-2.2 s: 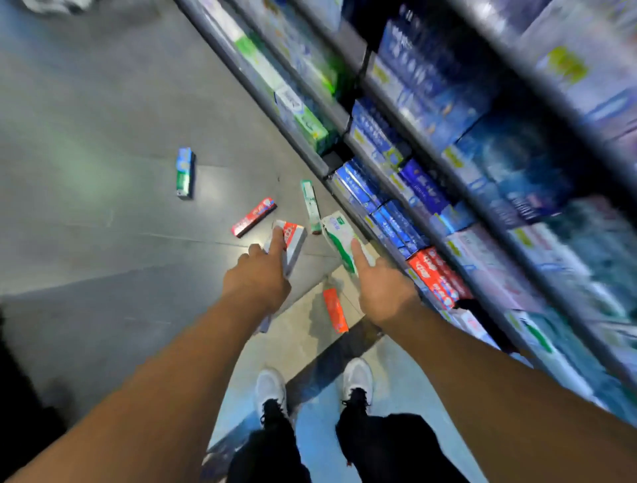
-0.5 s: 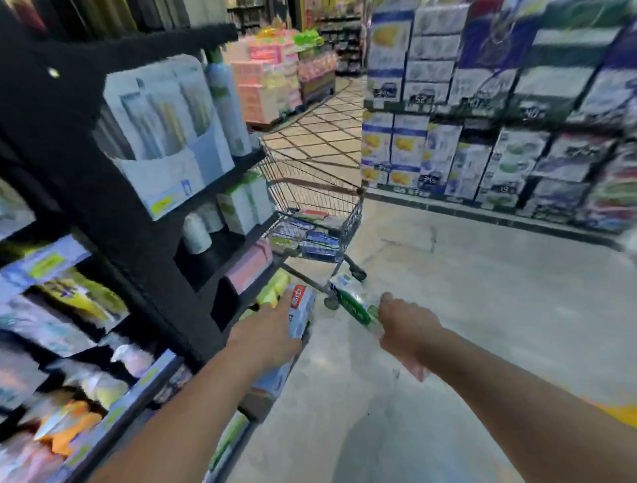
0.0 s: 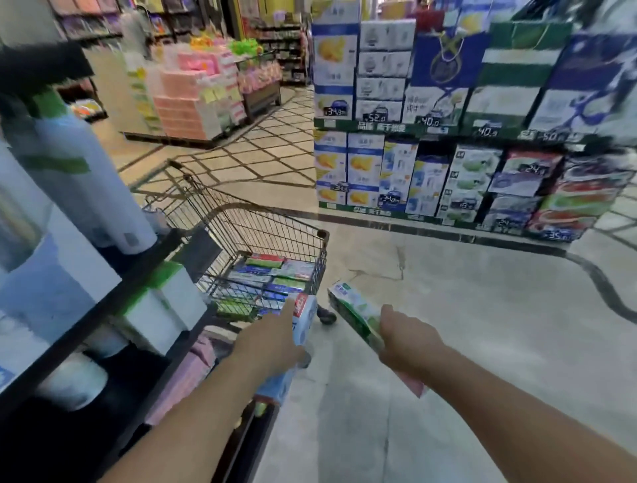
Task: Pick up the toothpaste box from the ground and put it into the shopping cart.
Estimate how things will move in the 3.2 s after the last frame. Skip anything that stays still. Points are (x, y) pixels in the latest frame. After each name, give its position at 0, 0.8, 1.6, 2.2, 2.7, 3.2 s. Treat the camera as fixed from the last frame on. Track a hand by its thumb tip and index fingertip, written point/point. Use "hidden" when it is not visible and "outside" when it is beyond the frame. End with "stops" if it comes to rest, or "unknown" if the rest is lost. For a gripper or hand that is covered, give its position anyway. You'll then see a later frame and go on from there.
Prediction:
pale blue toothpaste box with red logo: (289, 347) (321, 214) (255, 244) (275, 296) (271, 297) (269, 247)
green, white and pink toothpaste box: (376, 337) (366, 200) (271, 227) (273, 281) (272, 287) (269, 241)
left hand: (305, 346)/(292, 289) (323, 225)/(305, 200) (262, 248)/(232, 247) (276, 295)/(254, 303) (277, 289)/(269, 298) (241, 231)/(224, 233)
right hand: (381, 340)/(385, 315) (372, 216)/(370, 206) (276, 237)/(273, 231) (281, 285)/(279, 282) (279, 289)/(277, 288) (259, 216)/(249, 216)

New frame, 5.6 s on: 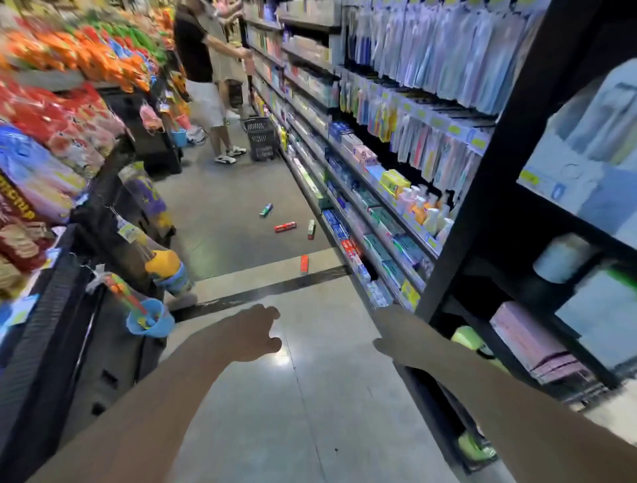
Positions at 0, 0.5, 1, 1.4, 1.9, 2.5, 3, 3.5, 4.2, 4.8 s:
orange-red and light blue toothpaste box: (305, 264) (305, 264) (305, 264) (305, 264) (305, 264) (305, 264) (305, 264) (305, 264) (303, 263) (311, 245)
left hand: (280, 338)/(278, 309) (282, 264)/(279, 247) (281, 212)/(278, 203) (253, 182)/(252, 176) (245, 166)/(246, 162) (270, 149)/(270, 148) (282, 161)/(286, 159) (284, 208)/(288, 204) (287, 230)/(293, 222) (290, 227)/(290, 224)
right hand: (374, 340)/(375, 321) (350, 262)/(350, 249) (336, 205)/(338, 202) (299, 184)/(302, 177) (288, 170)/(291, 167) (305, 155)/(307, 155) (304, 166)/(309, 165) (300, 218)/(307, 218) (301, 260)/(309, 258) (306, 242)/(314, 241)

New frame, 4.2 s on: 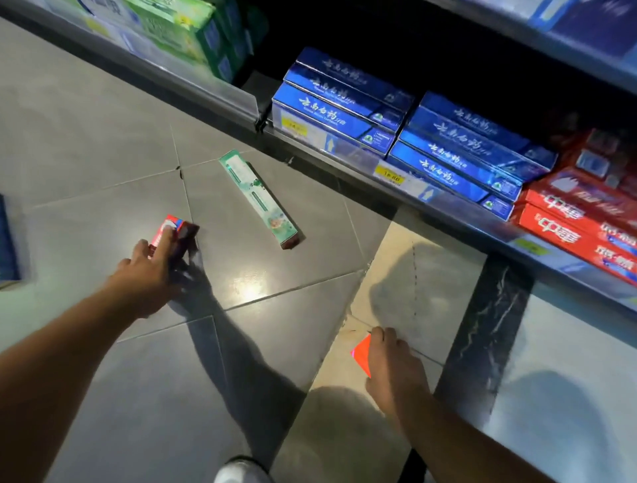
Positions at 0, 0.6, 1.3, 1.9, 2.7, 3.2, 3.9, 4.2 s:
red toothpaste box with white lettering: (167, 254) (185, 294) hidden hidden hidden hidden hidden hidden
orange-red and light blue toothpaste box: (376, 373) (376, 314) hidden hidden hidden hidden hidden hidden
left hand: (182, 284)/(168, 226) (196, 290)/(177, 267) unknown
right hand: (370, 377)/(376, 338) (345, 316)/(367, 278) unknown

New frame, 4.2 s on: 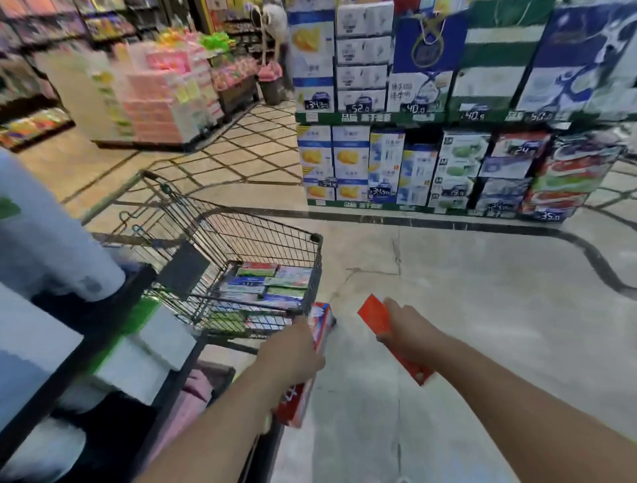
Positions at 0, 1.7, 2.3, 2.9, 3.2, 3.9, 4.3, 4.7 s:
red toothpaste box with white lettering: (305, 364) (275, 287) (279, 304) (280, 304) (280, 304) (280, 304) hidden hidden
orange-red and light blue toothpaste box: (396, 340) (282, 275) (286, 294) (284, 298) (284, 298) (284, 298) hidden hidden
left hand: (325, 356)/(299, 319) (270, 275)/(249, 288) (273, 298)/(269, 302) (247, 266)/(242, 274) (227, 234)/(213, 245) (339, 346)/(319, 374) outside outside
right hand: (375, 336)/(384, 308) (269, 266)/(270, 266) (281, 292)/(277, 288) (260, 251)/(252, 251) (240, 217)/(226, 219) (292, 304)/(268, 318) outside outside

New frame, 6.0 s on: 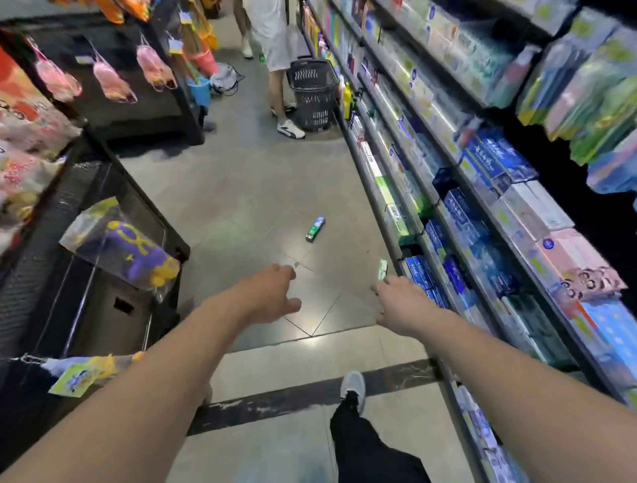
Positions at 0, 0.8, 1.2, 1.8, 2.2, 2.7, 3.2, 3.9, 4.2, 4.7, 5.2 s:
blue and green toothpaste box: (316, 228) (316, 228) (316, 228) (317, 226) (316, 230) (321, 202) (335, 112) (448, 186) (556, 391) outside hidden
mint green and white toothpaste box: (382, 272) (382, 272) (382, 272) (381, 277) (382, 277) (375, 242) (388, 161) (464, 296) outside outside hidden
left hand: (298, 301)/(291, 274) (308, 175)/(306, 170) (321, 196)/(319, 191) (318, 234)/(320, 224) (318, 233)/(321, 229) (323, 206)/(327, 198) (336, 116)/(344, 105) (439, 190)/(468, 189) (528, 399)/(591, 430) outside unknown
right hand: (375, 312)/(374, 288) (361, 190)/(363, 180) (364, 218)/(371, 212) (375, 270)/(387, 257) (379, 269)/(386, 255) (374, 234)/(379, 218) (386, 147)/(403, 123) (460, 269)/(499, 273) outside unknown

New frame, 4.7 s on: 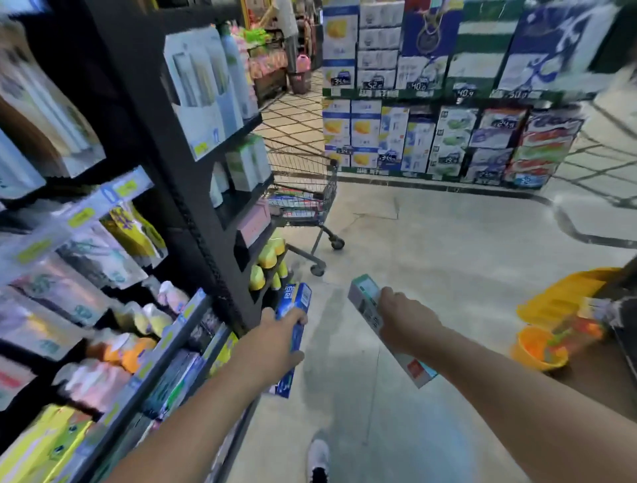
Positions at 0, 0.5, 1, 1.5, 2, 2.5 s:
blue and green toothpaste box: (289, 339) (317, 208) (355, 155) (348, 134) (317, 124) (300, 158)
mint green and white toothpaste box: (392, 331) (390, 229) (399, 175) (375, 147) (339, 131) (308, 158)
left hand: (301, 352)/(301, 324) (326, 221)/(329, 206) (361, 166)/(361, 156) (353, 142)/(351, 135) (322, 129)/(319, 125) (300, 161)/(297, 159)
right hand: (385, 322)/(387, 303) (383, 217)/(389, 206) (393, 165)/(397, 159) (370, 141)/(372, 136) (336, 125)/(336, 123) (304, 156)/(301, 155)

